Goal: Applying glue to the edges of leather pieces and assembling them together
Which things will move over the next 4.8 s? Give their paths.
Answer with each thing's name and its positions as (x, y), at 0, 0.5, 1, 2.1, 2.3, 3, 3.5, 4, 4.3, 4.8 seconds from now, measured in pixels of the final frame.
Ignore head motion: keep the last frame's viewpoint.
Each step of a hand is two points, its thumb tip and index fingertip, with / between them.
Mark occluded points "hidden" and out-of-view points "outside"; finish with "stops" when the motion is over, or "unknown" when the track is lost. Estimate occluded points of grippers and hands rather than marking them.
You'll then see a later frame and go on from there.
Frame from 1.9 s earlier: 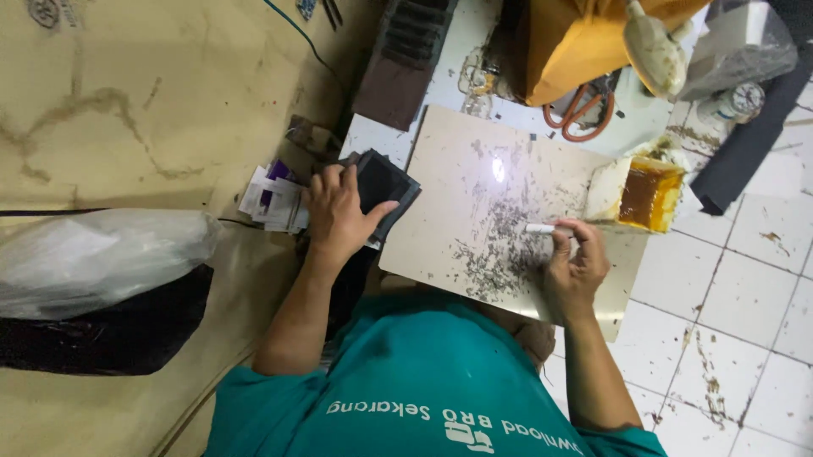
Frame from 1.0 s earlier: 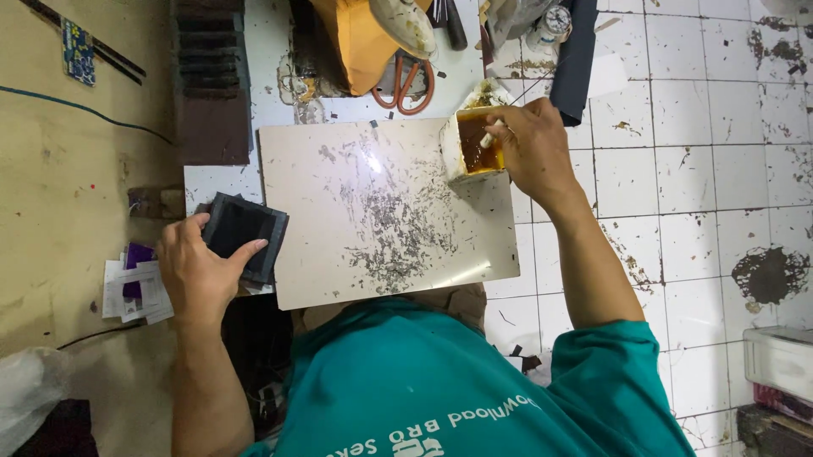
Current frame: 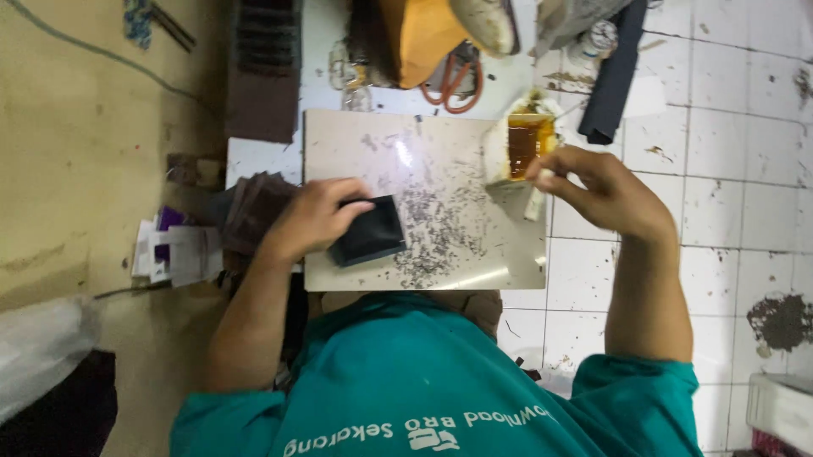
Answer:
white glue applicator stick: (537, 199) (422, 186) (400, 180) (405, 227) (397, 207) (395, 187) (403, 190) (404, 212) (399, 218) (400, 226)
black leather square: (366, 230) (375, 215) stops
left hand: (368, 206)/(373, 199) (392, 228)/(378, 195) (389, 230)/(375, 194) (392, 232)/(375, 195) (390, 231)/(375, 195) (386, 236)/(375, 196) (387, 235)/(375, 196) stops
right hand: (536, 181)/(534, 179) (426, 185)/(423, 179) (401, 174)/(401, 169) (408, 228)/(404, 220) (399, 208)/(397, 201) (394, 187)/(390, 180) (411, 181)/(406, 178) (409, 209)/(400, 204) (400, 217)/(396, 211) (402, 226)/(395, 215)

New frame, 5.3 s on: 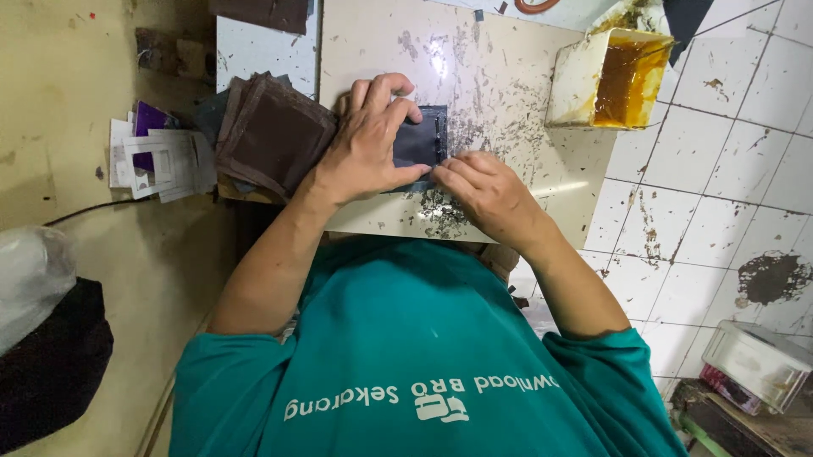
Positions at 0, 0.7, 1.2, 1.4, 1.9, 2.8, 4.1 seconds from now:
white glue applicator stick: hidden hidden (491, 155) (513, 146) (498, 136) (499, 139) (645, 89)
black leather square: (409, 147) (407, 148) (407, 148) (408, 151) (276, 55) outside outside
brown leather square: (278, 133) (278, 133) (278, 133) (278, 133) (278, 133) (278, 133) (375, 170)
left hand: (425, 172)/(412, 125) (424, 172)/(411, 125) (417, 171)/(415, 112) (416, 156)/(418, 102) (220, 31)/(211, 23) (223, 53)/(189, 36) (361, 157)/(364, 144)
right hand: (443, 181)/(434, 171) (448, 177)/(439, 169) (497, 162)/(492, 151) (529, 145)/(527, 138) (517, 135)/(515, 127) (516, 142)/(515, 132) (647, 75)/(647, 70)

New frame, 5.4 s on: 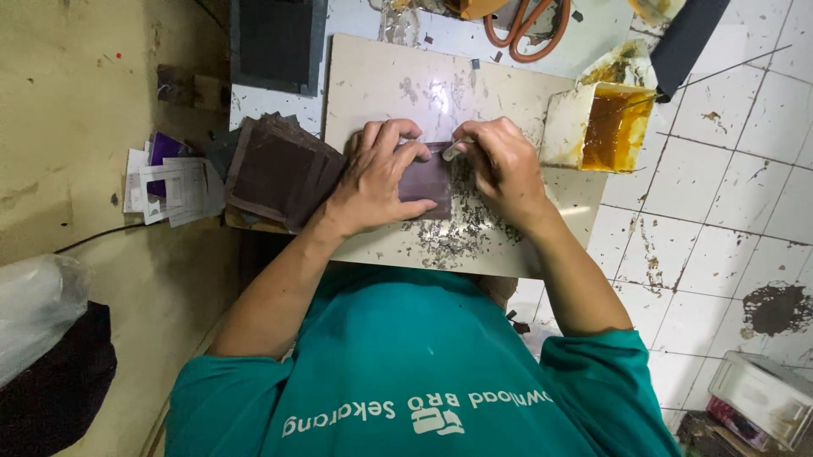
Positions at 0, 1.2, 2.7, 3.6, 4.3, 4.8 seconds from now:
white glue applicator stick: (455, 150) (453, 184) (456, 205) (462, 198) (488, 173) (489, 172)
brown leather square: (415, 180) (415, 178) (416, 180) (416, 179) outside outside
left hand: (428, 209)/(424, 161) (425, 208)/(424, 161) (425, 208)/(423, 160) (433, 208)/(422, 156) outside outside
right hand: (460, 144)/(458, 138) (453, 186)/(447, 173) (459, 202)/(457, 192) (474, 202)/(460, 189) (505, 174)/(504, 166) (504, 175)/(501, 164)

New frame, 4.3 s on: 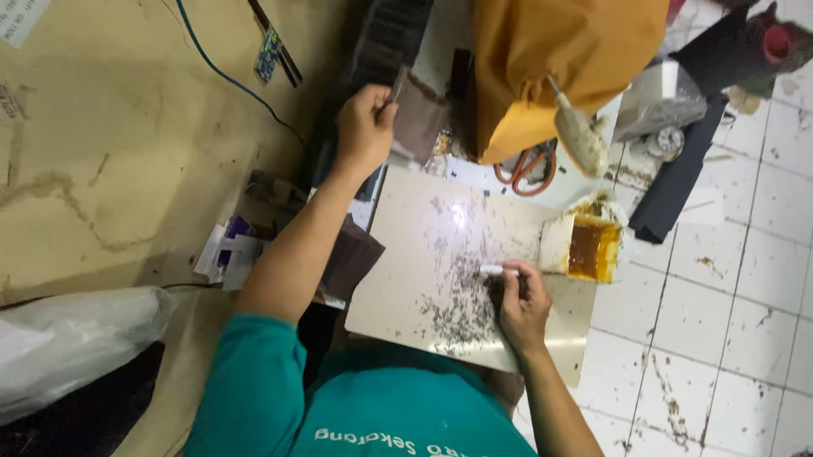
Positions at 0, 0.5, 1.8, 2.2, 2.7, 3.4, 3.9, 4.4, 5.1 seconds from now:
white glue applicator stick: (494, 269) (495, 268) (608, 248) (600, 254) (614, 261) (476, 264) (458, 254) (455, 289) (453, 279)
brown leather square: (417, 118) (458, 47) hidden hidden hidden hidden hidden hidden hidden
brown leather square: (352, 255) (352, 255) (350, 260) (346, 258) (414, 300) (428, 275) stops
left hand: (396, 105)/(392, 101) (435, 35)/(441, 30) (348, 263)/(304, 221) (351, 263)/(302, 218) (394, 277)/(402, 269) (439, 285)/(441, 257) (435, 295)/(437, 254) stops
right hand: (508, 271)/(507, 265) (506, 271)/(504, 263) (613, 242)/(612, 241) (604, 249)/(601, 244) (619, 251)/(618, 247) (484, 262)/(479, 254) (461, 248)/(461, 243) (457, 288)/(459, 280) (452, 281)/(451, 269)

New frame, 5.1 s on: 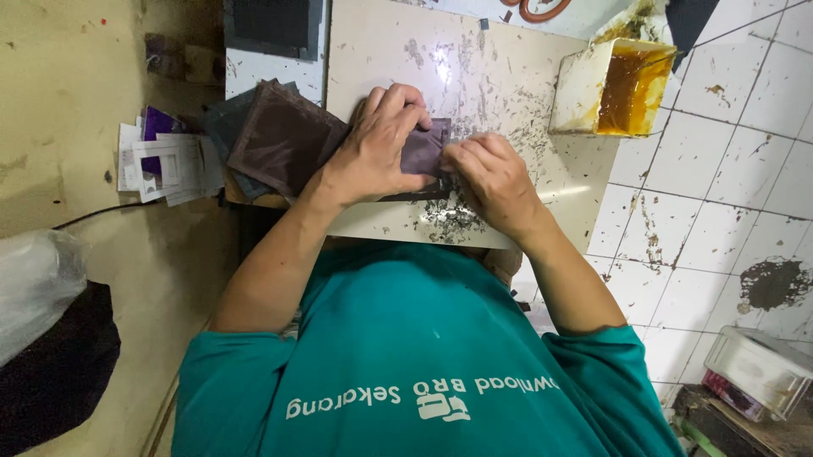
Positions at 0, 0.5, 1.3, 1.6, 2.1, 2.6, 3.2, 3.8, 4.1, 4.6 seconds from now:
white glue applicator stick: (448, 163) (447, 154) (450, 148) (448, 162) hidden hidden (493, 142) (498, 137) (501, 135) (506, 132)
brown leather square: (412, 159) (412, 159) (411, 160) (411, 158) (411, 159) (412, 160) (396, 152) (393, 143) (399, 144) (400, 152)
left hand: (426, 182)/(423, 132) (426, 185)/(423, 132) (423, 188)/(422, 133) (422, 186)/(422, 133) (426, 181)/(423, 132) (431, 186)/(422, 133) (391, 115)/(389, 110) (397, 125)/(401, 85) (397, 125)/(403, 86) (390, 131)/(384, 103)
right hand: (447, 165)/(445, 149) (445, 157)/(443, 143) (455, 139)/(452, 134) (452, 156)/(446, 147) (446, 188)/(437, 174) (477, 177)/(460, 167) (512, 136)/(507, 130) (444, 150)/(435, 145) (445, 151)/(443, 147) (522, 143)/(519, 137)

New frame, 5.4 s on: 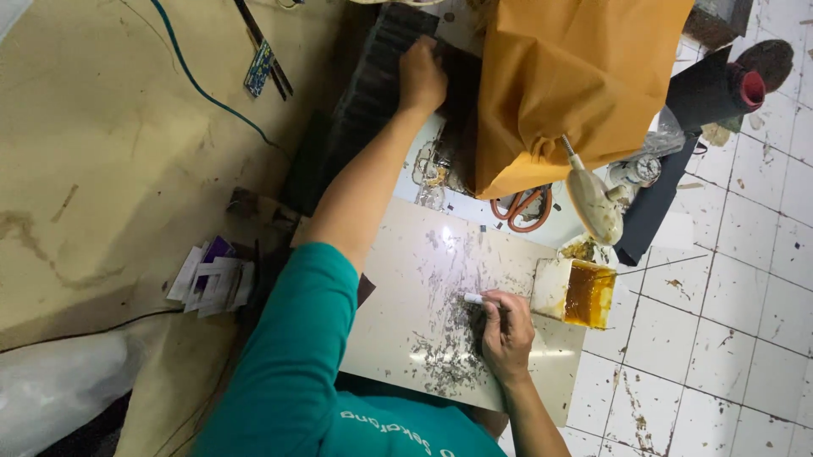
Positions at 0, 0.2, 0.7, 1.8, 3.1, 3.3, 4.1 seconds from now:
white glue applicator stick: (476, 298) (476, 299) (474, 305) (598, 305) (474, 298) (460, 290) (456, 327)
brown leather square: (365, 288) (365, 288) (365, 288) (350, 306) (429, 312) stops
left hand: (430, 62)/(438, 50) (419, 64)/(433, 54) (339, 176)/(337, 159) (339, 295)/(299, 249) (436, 334)/(436, 296) stops
right hand: (487, 303)/(487, 296) (488, 304)/(488, 296) (490, 310)/(488, 304) (600, 301)/(600, 297) (483, 294)/(479, 290) (467, 285)/(466, 282) (459, 326)/(457, 321)

